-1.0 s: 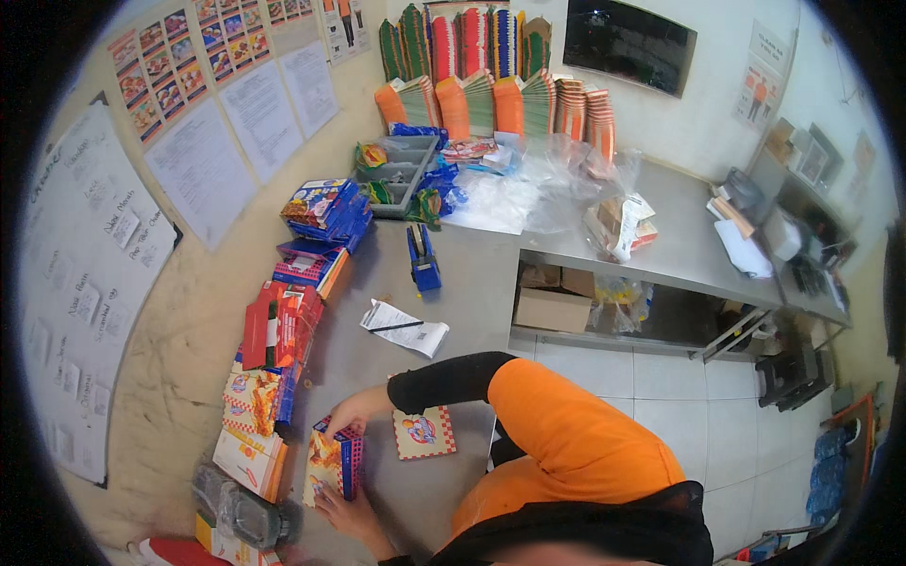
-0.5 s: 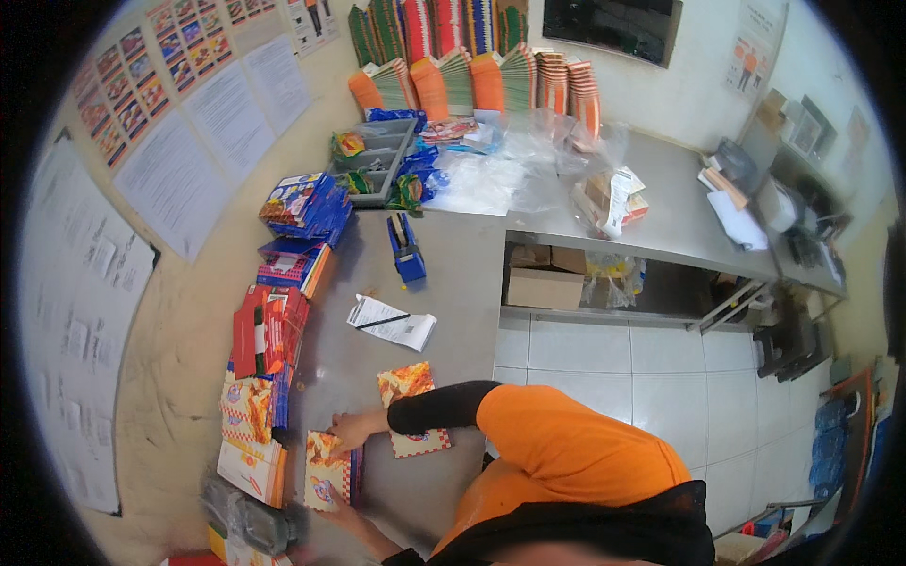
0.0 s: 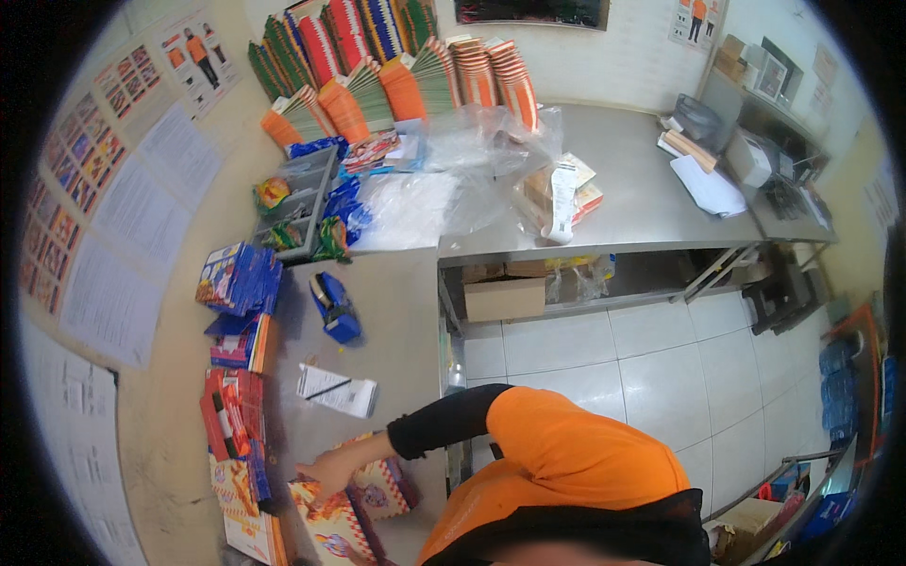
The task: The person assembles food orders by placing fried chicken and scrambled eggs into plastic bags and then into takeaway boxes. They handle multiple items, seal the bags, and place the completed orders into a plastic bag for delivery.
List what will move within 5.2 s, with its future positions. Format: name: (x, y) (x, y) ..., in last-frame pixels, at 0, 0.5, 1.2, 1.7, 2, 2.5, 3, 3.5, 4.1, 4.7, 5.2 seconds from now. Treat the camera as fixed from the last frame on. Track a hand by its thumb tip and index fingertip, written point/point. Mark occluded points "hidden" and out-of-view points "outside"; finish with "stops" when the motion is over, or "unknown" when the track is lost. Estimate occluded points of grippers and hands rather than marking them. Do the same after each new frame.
printed takeaway box with checkered trim: (334, 526) (363, 470) (339, 414) hidden hidden hidden hidden hidden hidden hidden hidden
clear plastic bag: (405, 209) (405, 209) (405, 209) (405, 209) (416, 212) (412, 225) (477, 79) (460, 128) (440, 153) (450, 174) (447, 149)
right hand: (324, 508)/(304, 471) (366, 463)/(339, 444) (443, 221)/(440, 224) (391, 233)/(381, 230) (394, 240)/(383, 235) (397, 242)/(393, 243) (514, 74)/(503, 78) (452, 132)/(451, 131) (446, 162)/(441, 166) (442, 163)/(431, 177) (489, 169)/(487, 172)

